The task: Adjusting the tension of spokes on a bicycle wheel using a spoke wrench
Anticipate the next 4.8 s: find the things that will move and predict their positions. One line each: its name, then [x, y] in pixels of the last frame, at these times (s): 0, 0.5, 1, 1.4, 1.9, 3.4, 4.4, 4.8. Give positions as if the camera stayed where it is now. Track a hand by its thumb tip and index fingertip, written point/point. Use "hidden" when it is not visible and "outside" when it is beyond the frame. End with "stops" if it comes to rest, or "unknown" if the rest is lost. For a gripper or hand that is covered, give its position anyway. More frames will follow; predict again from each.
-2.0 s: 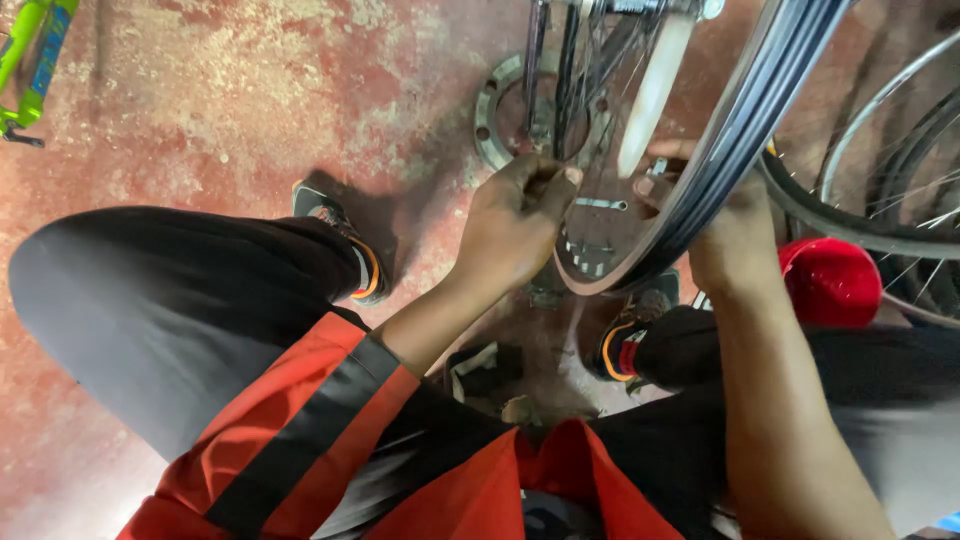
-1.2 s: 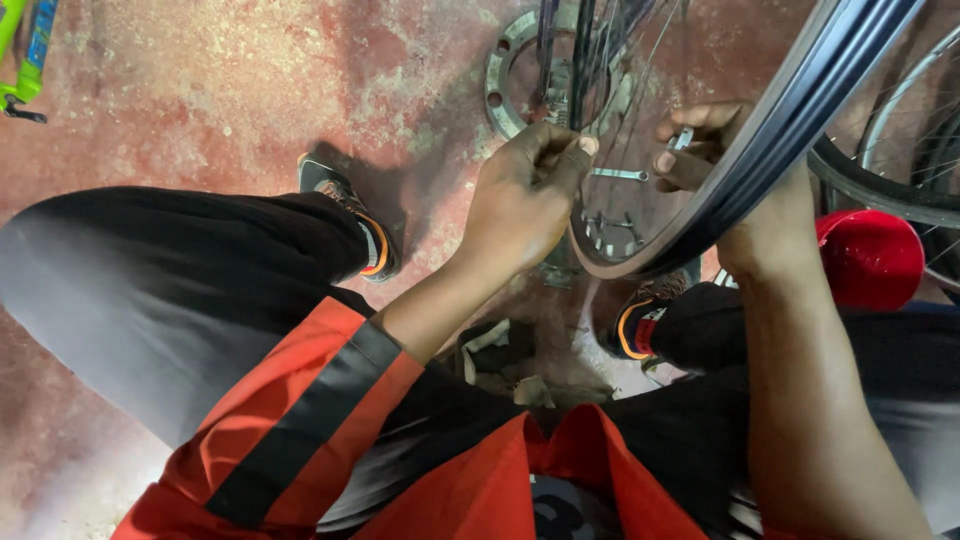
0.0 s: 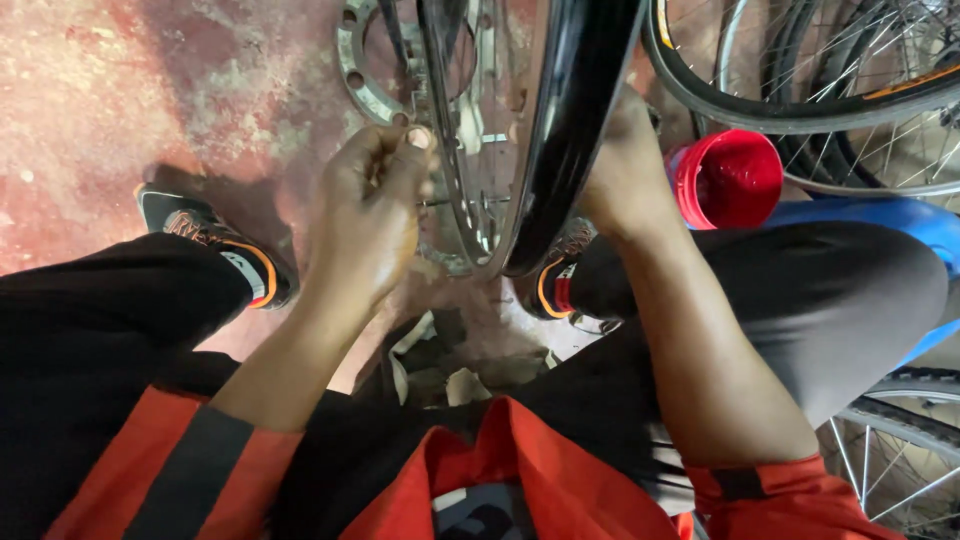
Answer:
black bicycle wheel with white reflector: [525, 112] [539, 113] [578, 84] [558, 74] [575, 70] [595, 74] stops
left hand: [419, 137]/[430, 153] [419, 122]/[472, 118] [396, 119]/[414, 125] [413, 148]/[418, 138] [424, 194]/[426, 188] [450, 200]/[440, 196] [451, 202]/[444, 193] [448, 197]/[440, 186]
right hand: [559, 138]/[567, 93] [544, 134]/[547, 88] [524, 137]/[525, 99] [524, 135]/[525, 97] [519, 134]/[522, 98] [511, 125]/[521, 103] [515, 125]/[519, 101] [519, 123]/[524, 100]

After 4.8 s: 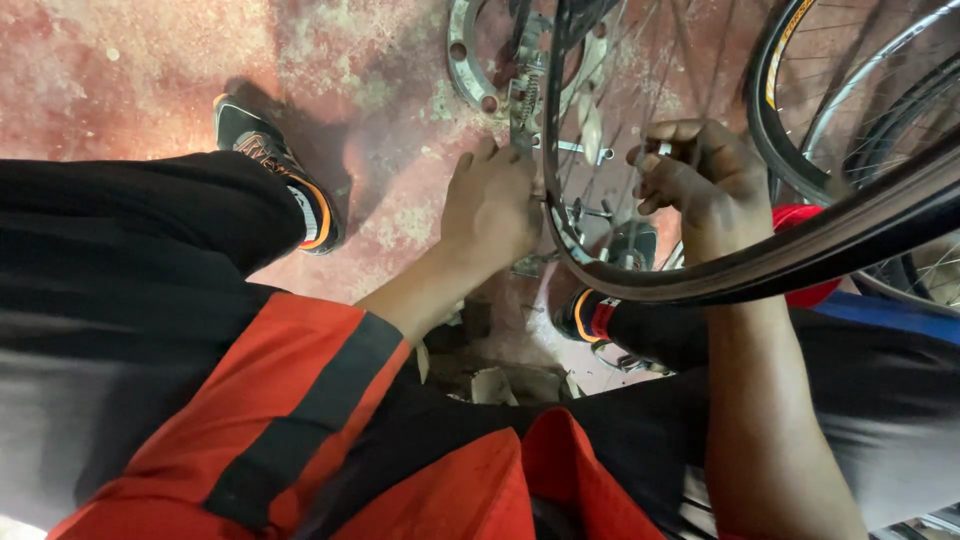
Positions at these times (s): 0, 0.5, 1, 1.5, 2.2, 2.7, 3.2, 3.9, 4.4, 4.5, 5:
black bicycle wheel with white reflector: [727, 127] [714, 121] [712, 120] [719, 114] [715, 117] [714, 116] [710, 115] [712, 112] [719, 111] stops
left hand: [535, 204]/[529, 190] [606, 116]/[629, 92] [580, 84]/[601, 66] [581, 115]/[577, 98] [605, 78]/[606, 89] [595, 83]/[598, 81] [637, 111]/[670, 69] [603, 104]/[584, 134] [574, 107]/[576, 142] [570, 117]/[563, 159] [567, 107]/[566, 110]

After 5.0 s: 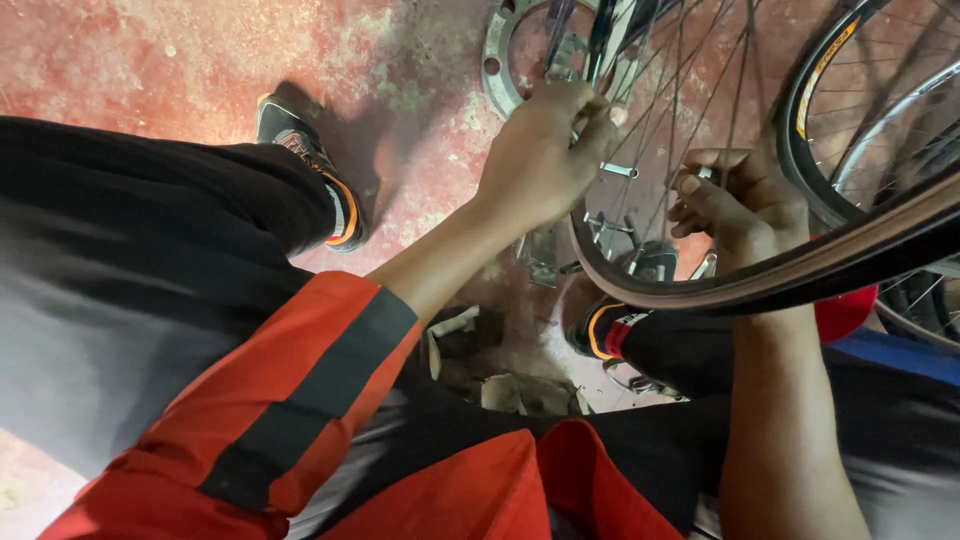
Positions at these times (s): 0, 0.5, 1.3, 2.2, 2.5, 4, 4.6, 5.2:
black bicycle wheel with white reflector: [750, 132] [753, 128] [753, 125] [754, 126] [753, 125] [756, 115] [751, 114] [759, 113]
small silver spoke wrench: [703, 174] [704, 174] [687, 178] [685, 184] [684, 184] [683, 185] [677, 185] [665, 191]
left hand: [604, 125]/[603, 128] [623, 141]/[613, 132] [601, 150]/[614, 146] [632, 143]/[634, 139] [626, 142]/[634, 138] [605, 137]/[622, 148] [675, 121]/[661, 147] [605, 150]/[613, 152]
right hand: [695, 185]/[696, 160] [691, 184]/[697, 158] [684, 193]/[696, 170] [673, 200]/[683, 169] [671, 199]/[682, 170] [677, 200]/[686, 172] [670, 199]/[675, 174] [665, 219]/[673, 174]

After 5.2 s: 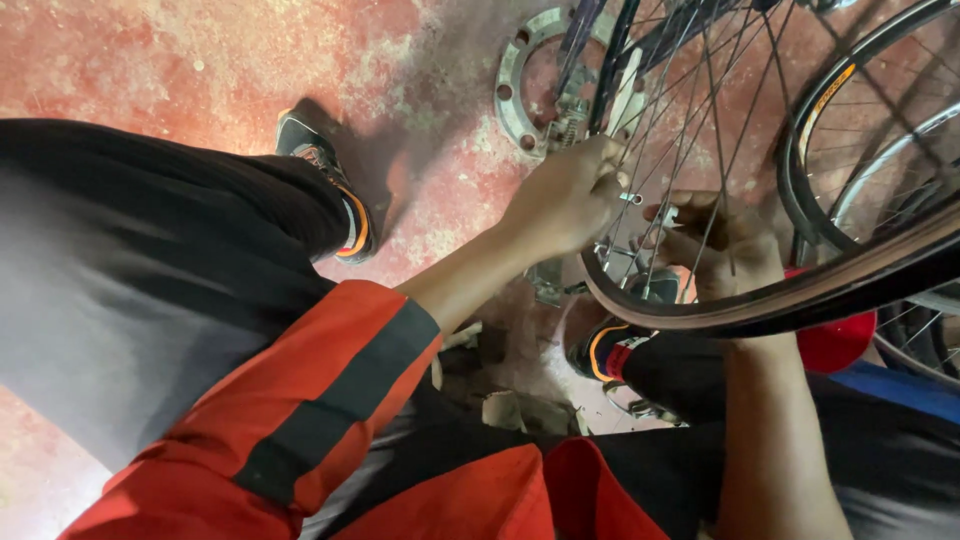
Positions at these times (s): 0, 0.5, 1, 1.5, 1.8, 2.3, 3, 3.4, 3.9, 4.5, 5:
small silver spoke wrench: [667, 216] [628, 228] [617, 232] [618, 233] [615, 234] [615, 237] [633, 240] [644, 242] [621, 240] [613, 249] [620, 251]
left hand: [614, 175]/[620, 178] [621, 191]/[633, 177] [623, 193]/[633, 191] [625, 196]/[635, 194] [627, 200]/[631, 194] [630, 200]/[636, 199] [629, 197]/[636, 189] [621, 201]/[625, 180] [636, 199]/[638, 176] [636, 199]/[637, 177] [639, 211]/[632, 174]
right hand: [667, 243]/[676, 201] [633, 246]/[646, 213] [625, 259]/[625, 214] [626, 256]/[628, 218] [623, 253]/[629, 218] [615, 245]/[622, 216] [613, 248]/[621, 230] [651, 245]/[638, 220] [616, 246]/[624, 227] [611, 246]/[624, 234] [619, 237]/[629, 224]

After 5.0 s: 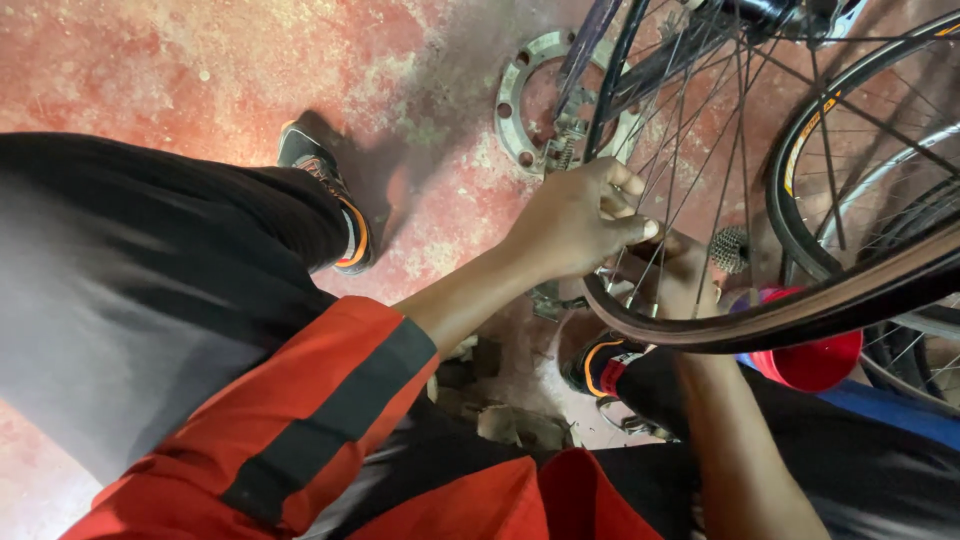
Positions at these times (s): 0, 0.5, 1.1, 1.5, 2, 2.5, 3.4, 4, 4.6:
small silver spoke wrench: [620, 265] [625, 266] [620, 273] [637, 220] [637, 213] [646, 223] [670, 237] stops
left hand: [642, 229]/[635, 192] [652, 231]/[625, 209] [646, 227]/[618, 224] [631, 218]/[641, 209] [624, 213]/[631, 206] [605, 207]/[619, 207] [687, 187]/[701, 184] [641, 172]/[652, 168] [550, 249]/[553, 244]
right hand: [620, 253]/[630, 240] [607, 251]/[614, 242] [631, 240]/[644, 222] [634, 234]/[651, 216] [632, 223]/[651, 208] [647, 221]/[663, 211] [690, 229]/[699, 216] stops

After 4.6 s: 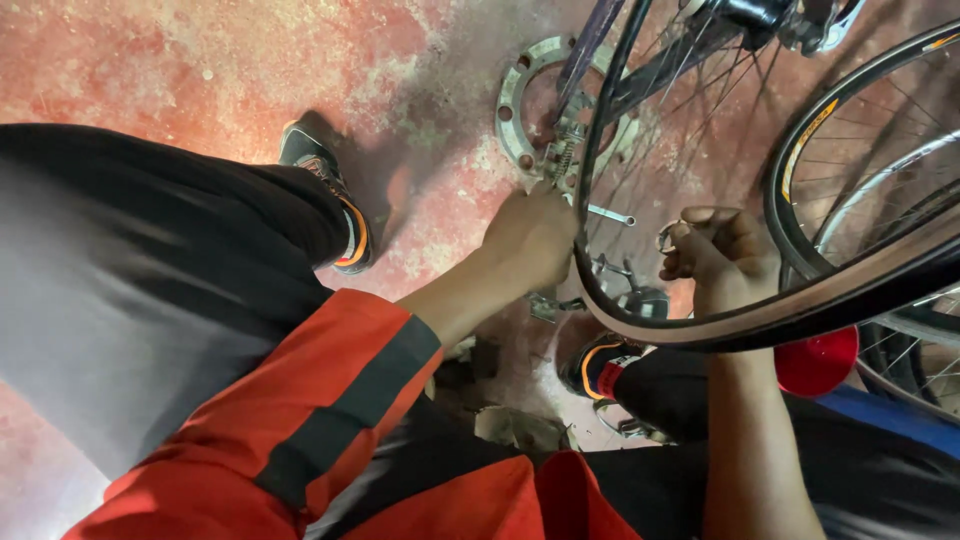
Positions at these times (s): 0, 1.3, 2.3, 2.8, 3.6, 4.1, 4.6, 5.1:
left hand: [547, 250]/[550, 245] [574, 209]/[588, 190] [637, 201]/[647, 181] [697, 174]/[721, 148] [643, 183]/[641, 196] [610, 195]/[619, 179] [611, 206]/[621, 186] [609, 201]/[622, 188]

